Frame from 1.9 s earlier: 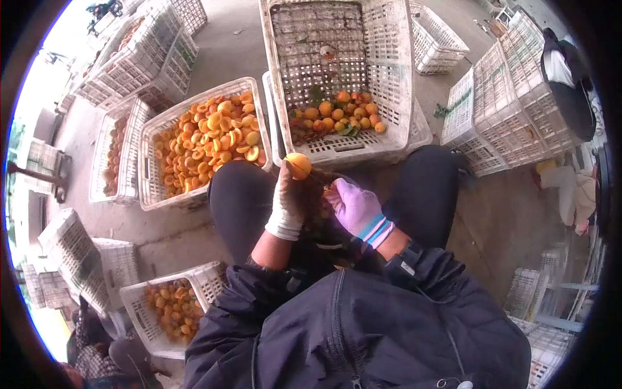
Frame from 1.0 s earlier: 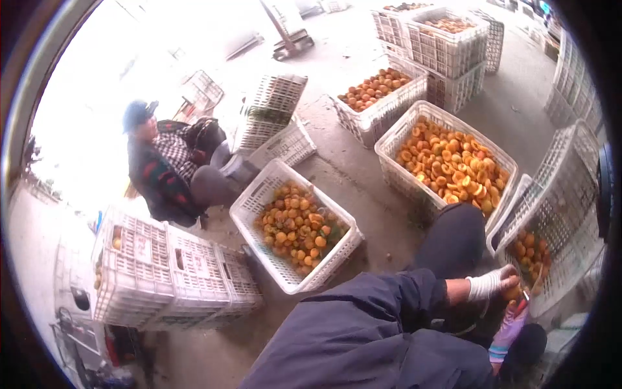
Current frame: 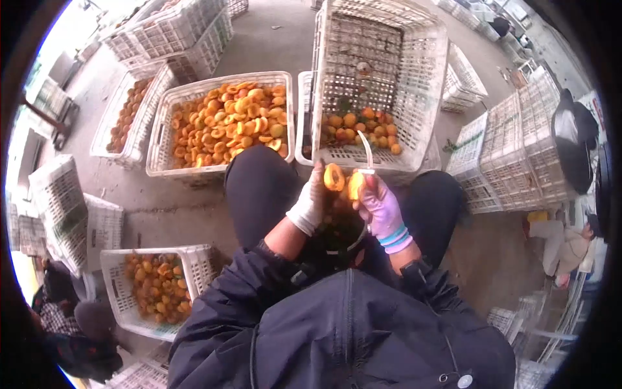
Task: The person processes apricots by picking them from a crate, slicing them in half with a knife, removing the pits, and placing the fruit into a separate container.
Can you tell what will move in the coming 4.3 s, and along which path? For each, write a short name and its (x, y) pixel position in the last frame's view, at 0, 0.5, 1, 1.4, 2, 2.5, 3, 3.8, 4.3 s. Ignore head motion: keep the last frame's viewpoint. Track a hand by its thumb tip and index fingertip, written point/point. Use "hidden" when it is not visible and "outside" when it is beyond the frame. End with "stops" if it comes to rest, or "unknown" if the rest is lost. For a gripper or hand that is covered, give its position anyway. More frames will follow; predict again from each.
red-handled curved knife: (369, 170) (376, 170) (381, 168) stops
yellow-orange apricot: (344, 181) (349, 182) (353, 180) (362, 180) (365, 186) stops
left hand: (318, 149)/(351, 163) (325, 152)/(347, 170) (330, 152)/(358, 161) (350, 176)/(345, 164) (350, 186)/(353, 174) (354, 198)/(360, 180) (349, 193)/(352, 181) (353, 183)/(354, 183) (354, 189)/(355, 187)
right hand: (366, 183)/(360, 170) (376, 179)/(366, 170) (380, 179)/(372, 170) (384, 174)/(372, 172) (385, 176)/(374, 173) (385, 176)/(374, 173) (387, 177)/(377, 172) (381, 180)/(376, 173) (379, 182)/(376, 174)

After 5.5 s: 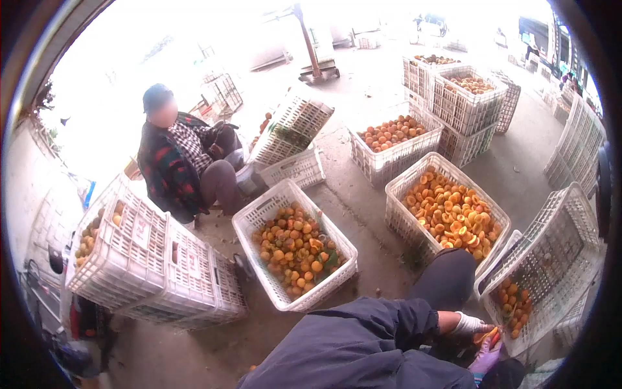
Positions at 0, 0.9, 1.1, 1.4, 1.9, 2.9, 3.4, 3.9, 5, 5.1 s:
red-handled curved knife: (492, 333) (491, 335) (493, 335) (494, 334) (501, 330) (534, 296) (526, 297) (526, 294) (500, 317) (495, 316)
left hand: (494, 323)/(488, 334) (497, 319)/(491, 334) (495, 321)/(490, 334) (493, 327)/(489, 334) (493, 326)/(486, 332) (499, 255)/(502, 269) (499, 267)/(498, 275) (488, 256)/(487, 261) (502, 304)/(503, 310) (496, 304)/(496, 309)
right hand: (493, 333)/(501, 328) (486, 333)/(498, 325) (491, 333)/(498, 326) (491, 333)/(498, 326) (492, 333)/(497, 327) (532, 292)/(534, 293) (522, 290)/(525, 286) (523, 289)/(527, 289) (502, 319)/(503, 313) (498, 318)/(497, 315)

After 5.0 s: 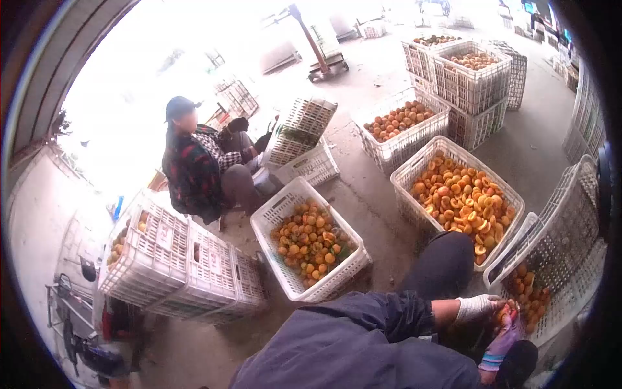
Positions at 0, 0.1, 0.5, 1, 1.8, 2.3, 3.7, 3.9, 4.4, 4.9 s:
red-handled curved knife: (508, 311) (503, 310) (511, 319) (498, 320) (493, 323) (492, 323) (485, 324) (483, 337) (499, 323) (517, 323)
red-blushed apricot: (504, 312) (499, 313) (498, 303) (500, 300) (501, 303) (501, 302) (494, 294) (492, 290) (495, 325) (501, 325)
left hand: (508, 298)/(510, 303) (502, 297)/(504, 302) (498, 309)/(502, 299) (500, 300)/(507, 290) (502, 306)/(508, 294) (501, 308)/(509, 294) (496, 281)/(503, 303) (492, 272)/(502, 291) (498, 320)/(501, 319) (500, 314)/(504, 318)
right hand: (509, 314)/(512, 306) (505, 313)/(505, 308) (510, 318)/(514, 311) (500, 325)/(493, 323) (494, 325)/(491, 325) (490, 323)/(491, 323) (485, 327)/(489, 326) (483, 342)/(487, 344) (490, 327)/(502, 317) (509, 331)/(508, 319)

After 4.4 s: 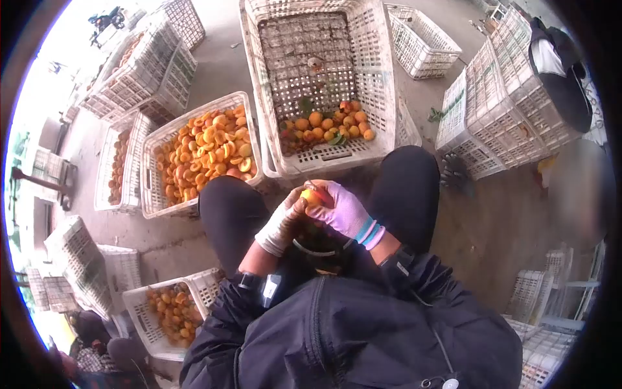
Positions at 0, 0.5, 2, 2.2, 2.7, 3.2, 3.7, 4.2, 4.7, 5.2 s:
red-handled curved knife: (316, 190) (330, 168) (337, 114) (326, 109) (314, 111) (310, 111) (320, 148) (319, 196) (349, 202) (358, 194)
red-blushed apricot: (312, 197) (315, 192) (203, 145) hidden hidden hidden hidden hidden hidden hidden
yellow-orange apricot: hidden hidden hidden hidden hidden hidden (297, 165) (297, 180) (330, 183) (331, 175)
left hand: (304, 195)/(318, 182) (296, 192)/(317, 179) (195, 162)/(226, 141) (211, 162)/(232, 147) (229, 156)/(248, 145) (246, 158)/(263, 147) (296, 171)/(292, 153) (302, 181)/(293, 157) (335, 186)/(332, 165) (339, 198)/(332, 166)
right hand: (310, 205)/(314, 181) (330, 183)/(319, 177) (331, 122)/(333, 124) (319, 113)/(326, 111) (316, 114)/(315, 108) (315, 114)/(316, 107) (302, 162)/(306, 148) (323, 201)/(327, 194) (356, 208)/(359, 208) (363, 203)/(366, 205)

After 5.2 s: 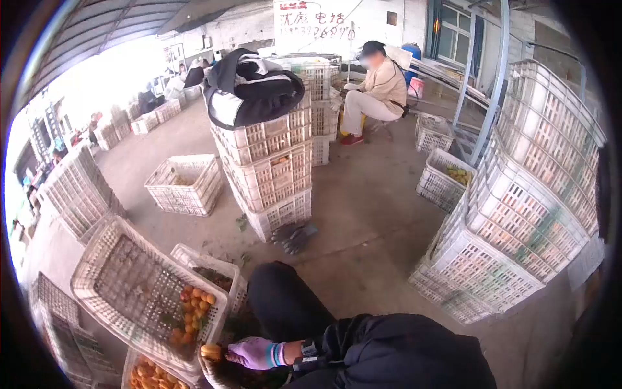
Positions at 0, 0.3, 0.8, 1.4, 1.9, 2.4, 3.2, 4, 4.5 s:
red-handled curved knife: (224, 351) (226, 352) (223, 359) (223, 359) (228, 354) (215, 351) (232, 357) (216, 337) (210, 353)
yellow-orange apricot: (211, 352) (213, 354) (214, 360) (211, 359) (212, 358) (202, 360) (203, 359) (223, 345) (217, 354)
left hand: (230, 358)/(206, 347) (221, 355)/(212, 345) (202, 360)/(213, 354) (211, 357)/(209, 348) (215, 357)/(206, 351) (197, 359)/(196, 353) (185, 363)/(194, 347) (226, 351)/(211, 346) (206, 346)/(215, 344)
right hand: (231, 353)/(238, 350) (231, 351)/(237, 350) (229, 360)/(237, 357) (227, 358)/(234, 355) (224, 357)/(229, 352) (214, 361)/(215, 350) (226, 366)/(226, 354) (214, 346)/(214, 336) (211, 363)/(211, 347)

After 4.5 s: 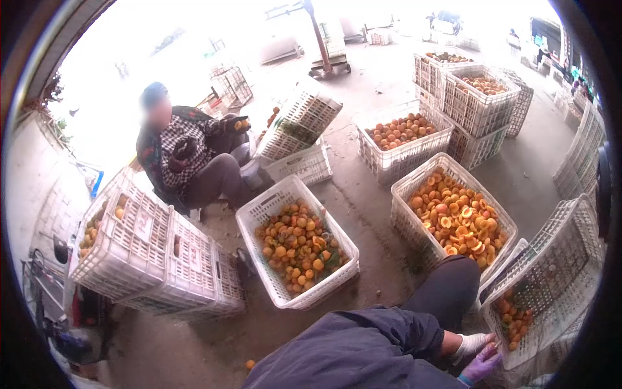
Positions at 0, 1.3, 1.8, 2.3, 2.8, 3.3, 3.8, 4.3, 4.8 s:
red-handled curved knife: (498, 344) (509, 368) (497, 358) (487, 361) (489, 354) (495, 350) (500, 350) (500, 361) (495, 359)
yellow-orange apricot: (491, 347) (492, 357) (486, 355) (482, 360) (483, 354) (485, 348) (482, 356) (487, 354) (475, 352)
left hand: (502, 340)/(497, 350) (500, 335)/(500, 341) (498, 337)/(490, 353) (494, 350)/(489, 363) (495, 337)/(493, 349) (498, 332)/(495, 341) (495, 346)/(492, 352) stops
right hand: (492, 342)/(500, 346) (508, 373)/(505, 358) (487, 364)/(501, 362) (479, 359)/(491, 355) (487, 350)/(493, 343) (484, 351)/(501, 347) (490, 356)/(503, 353) (496, 357)/(503, 357) (492, 356)/(503, 348)

